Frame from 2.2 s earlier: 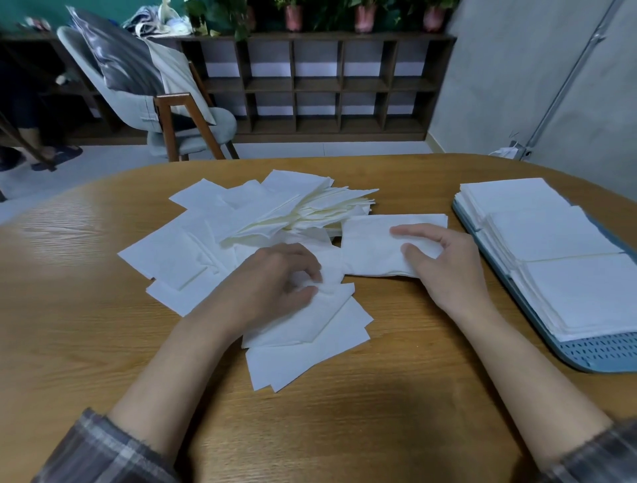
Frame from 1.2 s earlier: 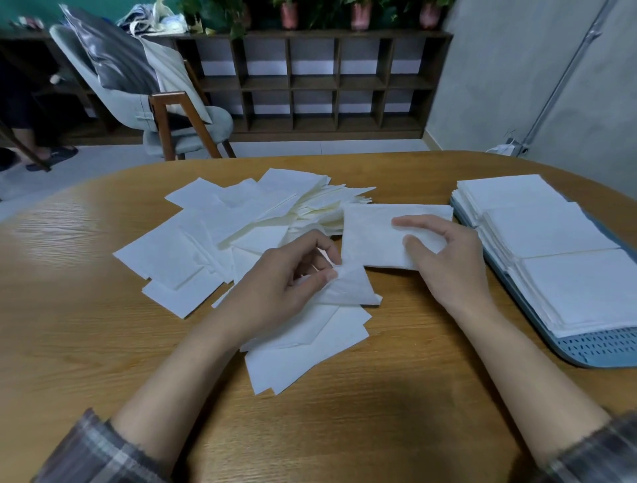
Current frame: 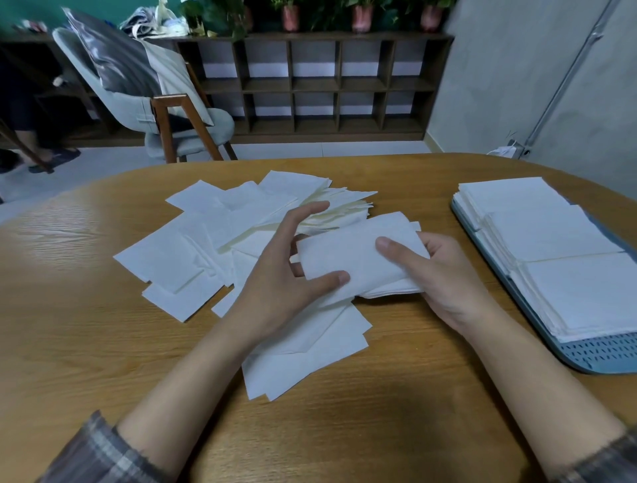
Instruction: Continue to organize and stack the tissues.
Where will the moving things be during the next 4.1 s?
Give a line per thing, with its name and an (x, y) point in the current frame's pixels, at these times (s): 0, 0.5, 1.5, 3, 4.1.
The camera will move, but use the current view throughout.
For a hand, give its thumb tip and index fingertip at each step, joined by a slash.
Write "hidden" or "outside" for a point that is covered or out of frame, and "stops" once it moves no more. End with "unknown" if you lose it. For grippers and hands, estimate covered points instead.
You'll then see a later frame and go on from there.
stack of white tissues: (390, 286) (371, 271) (365, 264) (342, 255) (356, 279)
white folded tissue: (297, 327) (297, 327) (297, 327) (304, 303) (339, 271)
left hand: (348, 277)/(328, 209) (338, 266)/(346, 259) (334, 249)/(325, 213) (336, 274)/(339, 282) (316, 256)/(310, 243)
right hand: (383, 239)/(374, 247) (379, 251)/(368, 242) (380, 246)/(397, 204) (355, 283)/(342, 267) (371, 250)/(364, 234)

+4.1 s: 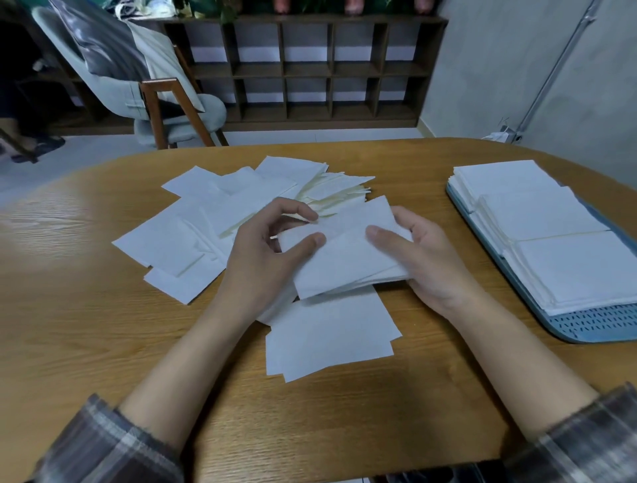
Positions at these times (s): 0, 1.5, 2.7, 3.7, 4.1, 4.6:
stack of white tissues: (356, 259) (365, 240) (359, 234) (358, 252) (375, 236) (355, 245)
white folded tissue: (343, 247) (363, 239) hidden hidden hidden hidden
white folded tissue: (331, 327) (331, 327) (343, 303) (358, 246) (376, 235) (356, 244)
left hand: (317, 237)/(311, 224) (335, 272)/(327, 241) (338, 261)/(341, 269) (326, 246)/(322, 236) (318, 247)/(315, 227) (336, 248)/(320, 189)
right hand: (371, 230)/(364, 216) (386, 240)/(369, 229) (378, 228)/(365, 235) (373, 238)/(372, 202) (382, 228)/(395, 178) (369, 245)/(361, 213)

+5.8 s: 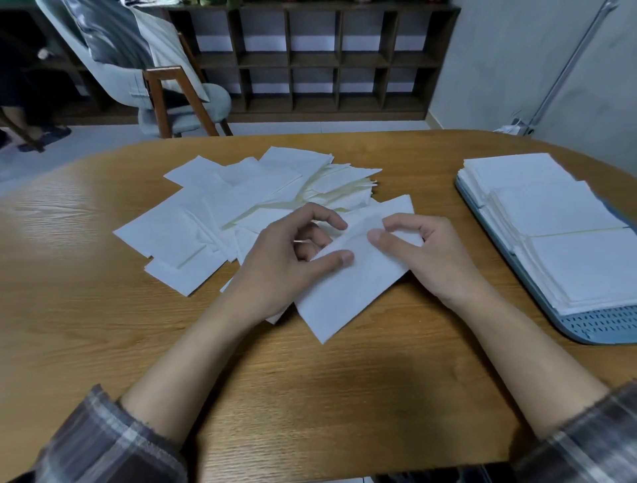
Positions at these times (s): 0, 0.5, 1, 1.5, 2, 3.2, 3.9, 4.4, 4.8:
stack of white tissues: (376, 215) (406, 226) (359, 248) (376, 231) (353, 240) (381, 226) (362, 215) (405, 191) (358, 237)
white folded tissue: (350, 274) (347, 237) (364, 243) (380, 228) (357, 236) hidden hidden hidden hidden
white folded tissue: hidden (287, 296) (287, 296) (287, 296) (287, 296) (307, 307) (342, 291) (363, 239) (361, 233)
left hand: (348, 254)/(341, 234) (310, 228)/(323, 227) (327, 238)/(333, 229) (309, 233)/(316, 230) (328, 239)/(321, 193) (328, 280)/(336, 284) (338, 250)/(340, 257) (325, 232)/(329, 215) (330, 233)/(336, 224)
right hand: (373, 233)/(370, 237) (385, 217)/(383, 218) (370, 236)/(378, 185) (384, 223)/(400, 166) (372, 239)/(368, 193) (402, 229)/(380, 216) (376, 231)/(364, 225) (399, 208)/(395, 201) (378, 229)/(369, 197)

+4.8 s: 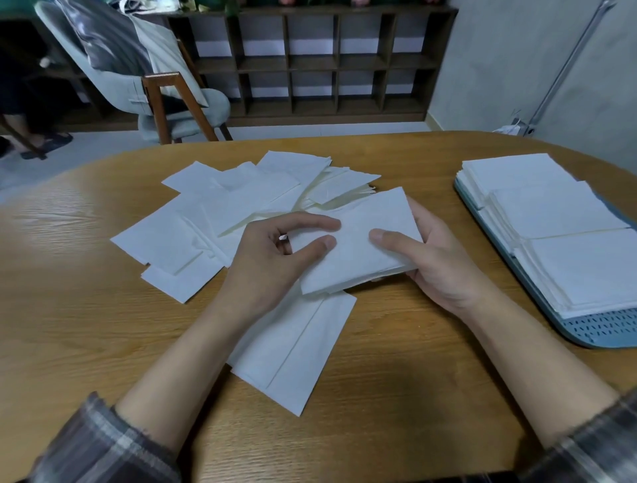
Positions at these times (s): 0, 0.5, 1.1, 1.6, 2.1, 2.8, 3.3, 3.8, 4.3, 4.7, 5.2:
stack of white tissues: (354, 242) (356, 246) (354, 243) (358, 239) (356, 249) (336, 204) (300, 248) (312, 234) (305, 241) (339, 222) (331, 225)
white folded tissue: (277, 336) (277, 336) (277, 336) (275, 341) (287, 333) (287, 266) (294, 243) (301, 231) (297, 238) hidden hidden
white folded tissue: hidden hidden hidden hidden hidden (291, 327) (291, 327) (291, 327) (291, 327) (294, 328) (289, 304)
left hand: (326, 239)/(332, 229) (332, 245)/(335, 233) (330, 237)/(320, 188) (322, 287)/(306, 270) (297, 308)/(296, 309) (285, 225)/(286, 201) (268, 232)/(279, 228) (251, 229)/(257, 213) (272, 235)/(287, 230) (312, 310)/(311, 289) (300, 275)/(296, 268)
right hand: (374, 234)/(366, 201) (370, 232)/(373, 185) (368, 238)/(376, 186) (379, 244)/(365, 231) (376, 255)/(355, 239) (329, 227)/(333, 243) (318, 237)/(317, 201) (327, 226)/(345, 159) (320, 235)/(310, 198) (357, 222)/(342, 204) (350, 225)/(334, 210)

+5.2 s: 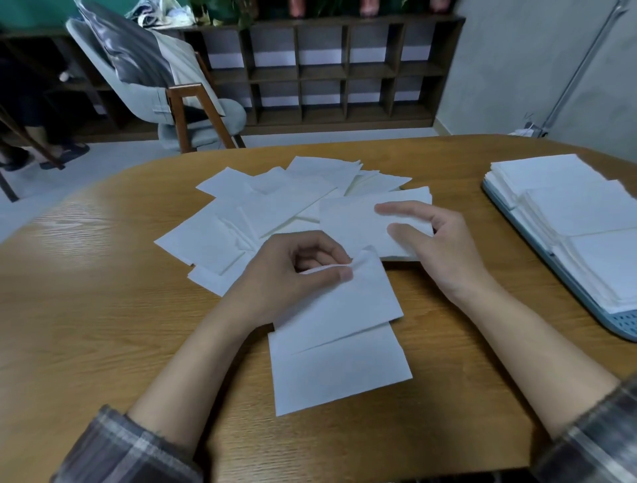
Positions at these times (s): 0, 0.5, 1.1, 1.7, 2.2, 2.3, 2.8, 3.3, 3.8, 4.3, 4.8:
stack of white tissues: (373, 225) (372, 213) (346, 257) (354, 241) (346, 242) (352, 244) (374, 232) (388, 247) (379, 256) (351, 254) (364, 235)
white folded tissue: (338, 301) (355, 262) (346, 255) (354, 239) (346, 240) (352, 242) hidden hidden hidden hidden hidden
white folded tissue: (341, 370) (341, 370) (341, 370) (341, 370) (341, 370) (341, 370) (339, 356) (337, 294) (344, 247) (352, 248) (364, 230)
left hand: (349, 272)/(345, 266) (335, 249)/(335, 235) (329, 243)/(337, 238) (332, 219)/(327, 185) (312, 240)/(330, 240) (321, 241)/(337, 239) (365, 321)/(367, 307) (346, 254)/(337, 243) (324, 244)/(335, 240) (332, 247)/(343, 243) (299, 220)/(324, 221)
right hand: (392, 224)/(377, 210) (378, 220)/(375, 227) (355, 241)/(356, 190) (370, 228)/(381, 179) (365, 244)/(349, 217) (366, 241)/(353, 222) (389, 231)/(374, 213) (364, 249)/(354, 248) (369, 237)/(364, 217) (359, 239)/(360, 188) (379, 225)/(386, 167)

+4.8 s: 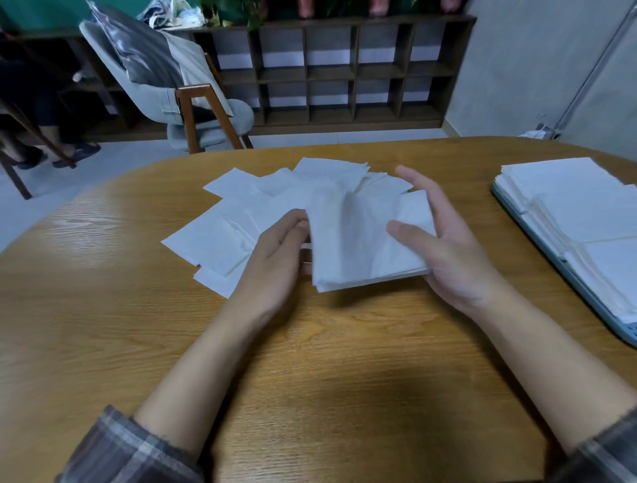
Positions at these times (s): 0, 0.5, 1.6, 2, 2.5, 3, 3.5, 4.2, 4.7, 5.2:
stack of white tissues: (370, 239) (365, 243) (367, 251) (363, 254) (392, 266) (355, 259) (354, 257) (356, 253) (363, 261) (374, 277)
white folded tissue: (296, 203) (296, 203) (296, 203) (301, 199) (339, 252) (356, 254) (357, 253) (359, 251) hidden hidden
left hand: (304, 223)/(330, 224) (333, 251)/(355, 237) (286, 236)/(281, 215) (272, 224)/(279, 217) (289, 234)/(289, 227) (330, 246)/(334, 241) (330, 248)/(333, 242) (328, 218)/(333, 196) (347, 259)/(328, 196) (348, 250)/(333, 203)
right hand: (385, 228)/(393, 170) (386, 219)/(397, 166) (387, 243)/(369, 236) (382, 248)/(364, 240) (384, 227)/(362, 232) (370, 245)/(363, 213) (368, 243)/(375, 185) (373, 239)/(383, 184) (379, 257)/(392, 186) (387, 271)/(419, 193)

